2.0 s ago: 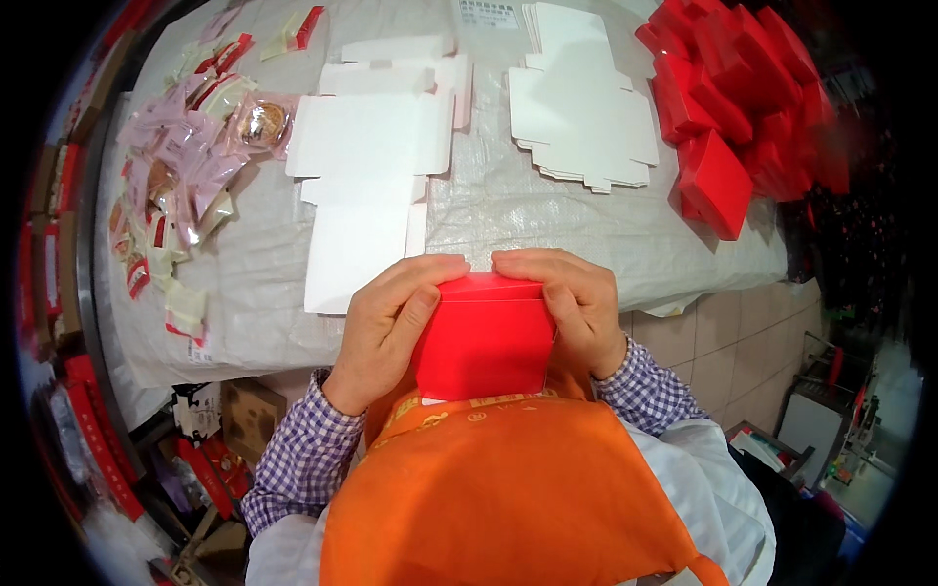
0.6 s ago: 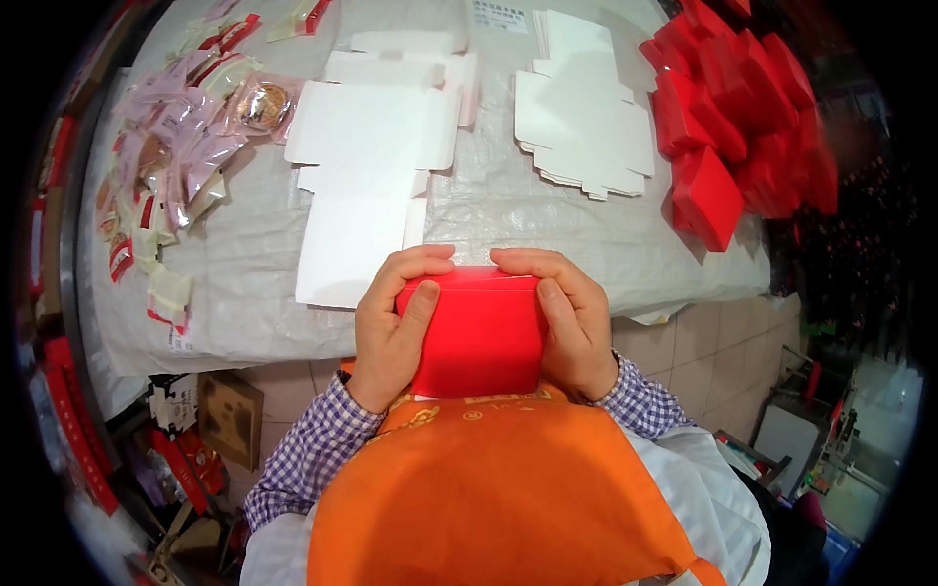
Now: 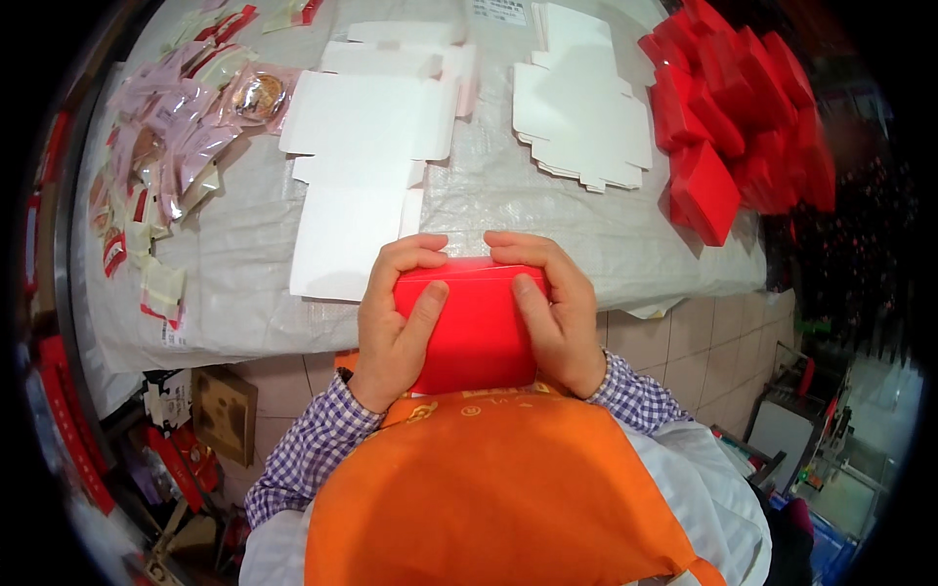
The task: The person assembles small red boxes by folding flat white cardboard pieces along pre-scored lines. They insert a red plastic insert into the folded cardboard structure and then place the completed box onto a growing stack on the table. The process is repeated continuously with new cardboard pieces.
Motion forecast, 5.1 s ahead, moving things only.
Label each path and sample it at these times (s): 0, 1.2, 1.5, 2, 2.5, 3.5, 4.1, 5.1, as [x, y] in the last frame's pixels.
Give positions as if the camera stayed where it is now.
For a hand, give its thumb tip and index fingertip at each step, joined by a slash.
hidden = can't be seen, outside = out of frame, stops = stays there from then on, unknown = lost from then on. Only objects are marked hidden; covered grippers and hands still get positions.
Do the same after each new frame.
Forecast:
red cardboard box: [472, 325] [471, 325] [471, 325] [467, 326] [468, 326] [441, 199] [425, 299] [383, 305]
left hand: [438, 285]/[440, 262] [424, 284]/[429, 267] [430, 283]/[430, 260] [422, 284]/[424, 261] [428, 296]/[425, 265] [341, 208]/[322, 129] [389, 315]/[317, 257] [331, 309]/[330, 319]
right hand: [518, 282]/[498, 254] [532, 277]/[539, 267] [528, 275]/[521, 264] [514, 283]/[498, 261] [515, 280]/[495, 267] [496, 178]/[496, 137] [480, 273]/[473, 217] [377, 117]/[371, 93]

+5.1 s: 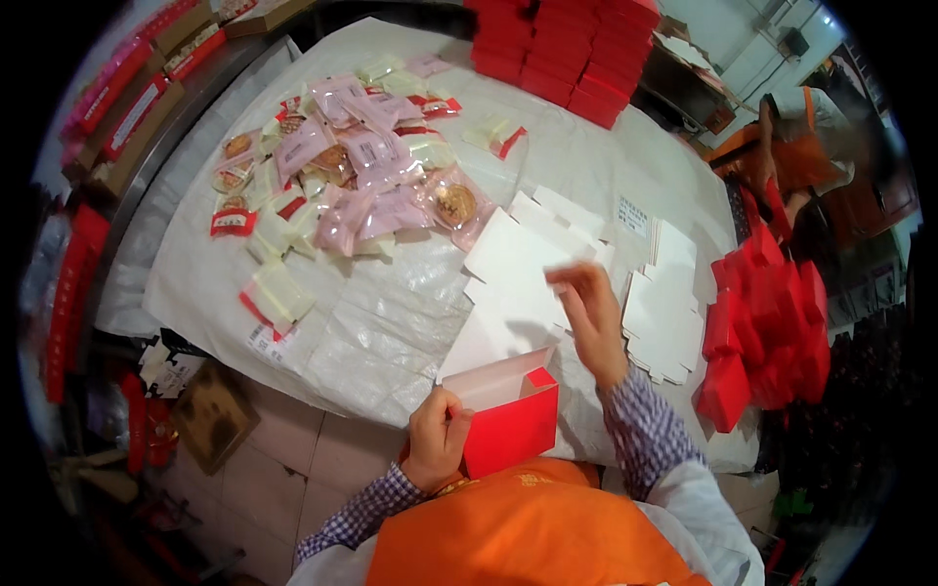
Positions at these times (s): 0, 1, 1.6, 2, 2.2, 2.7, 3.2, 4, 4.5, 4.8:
red cardboard box: [509, 420] [557, 442] [584, 462] [594, 454] [586, 453] [605, 450] [600, 453] [598, 455] [592, 450] [587, 449]
pastry in pink clear wrapper: [454, 204] [600, 366] [607, 429] hidden hidden hidden hidden hidden hidden hidden
left hand: [465, 407]/[457, 414] [520, 403]/[520, 389] [575, 424]/[577, 391] [579, 422]/[568, 418] [580, 422]/[567, 425] [587, 427]/[590, 401] [574, 421]/[594, 415] [561, 442]/[582, 431] [577, 447]/[579, 396] [579, 448]/[569, 387]
right hand: [562, 289]/[562, 268] [584, 374]/[652, 311] [611, 435]/[633, 426] [640, 425]/[640, 409] [620, 431]/[611, 412] [638, 441]/[624, 423] [624, 445]/[620, 430] [618, 461]/[608, 441] [599, 448]/[629, 417] [593, 452]/[616, 418]

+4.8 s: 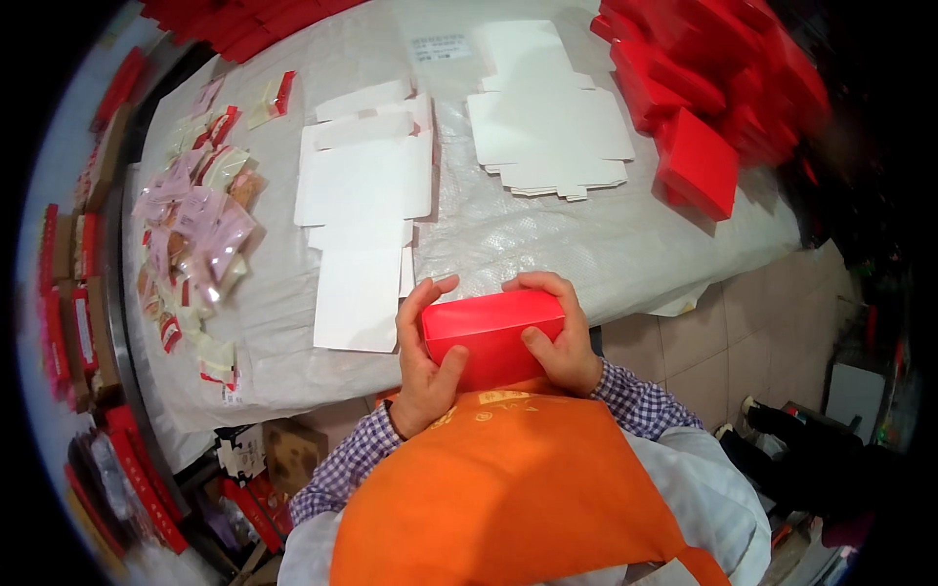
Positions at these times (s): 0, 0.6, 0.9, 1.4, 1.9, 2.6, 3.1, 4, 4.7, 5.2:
red cardboard box: [492, 337] [471, 308] [657, 196] [713, 157] stops
white and red cardboard box blank: [363, 221] [363, 221] [363, 221] [363, 221] [363, 221] [353, 241] [355, 242] [344, 209] [356, 199] [340, 195]
left hand: [467, 347]/[426, 281] [432, 280]/[413, 246] [442, 259]/[426, 210] [432, 280]/[423, 244] [347, 309]/[316, 282] [337, 325]/[332, 303] [350, 353]/[336, 322] [342, 326]/[343, 302] [376, 300]/[377, 308] [368, 292]/[357, 292]
right hand: [518, 331]/[522, 277] [493, 313]/[519, 249] [694, 202]/[693, 182] [705, 209]/[740, 187] [456, 282]/[440, 233] [430, 285]/[387, 263] [424, 329]/[379, 267] [397, 317]/[387, 308] [426, 291]/[425, 282] [416, 272]/[416, 259]

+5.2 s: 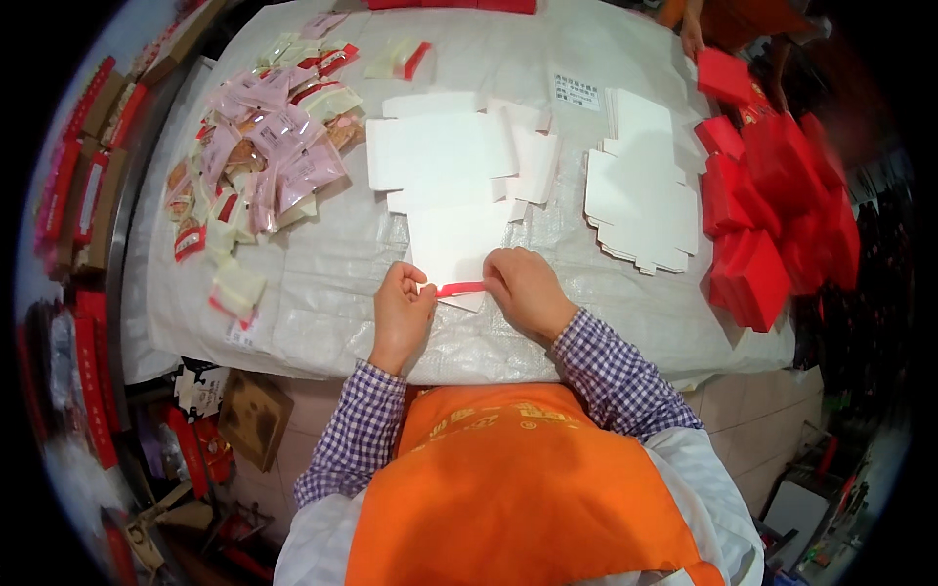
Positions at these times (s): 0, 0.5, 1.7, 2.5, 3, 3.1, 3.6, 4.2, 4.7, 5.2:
white and red cardboard box blank: [447, 185] [445, 182] [457, 272] [481, 354] [473, 356] [473, 355] [475, 357] stops
left hand: [432, 286]/[422, 283] [429, 282]/[420, 275] [477, 334]/[477, 287] [476, 361]/[473, 334] [473, 365]/[468, 337] [475, 365]/[469, 340] [471, 363]/[466, 334] [455, 350]/[467, 336] [449, 353]/[462, 345] [459, 353]/[469, 340]
right hand: [488, 285]/[493, 274] [484, 288]/[490, 272] [462, 208]/[455, 193] [508, 327]/[496, 313] [509, 333]/[500, 322] [508, 329]/[506, 316] [508, 331]/[500, 324] [507, 333]/[504, 327] [516, 342]/[505, 333] [517, 344]/[497, 333]

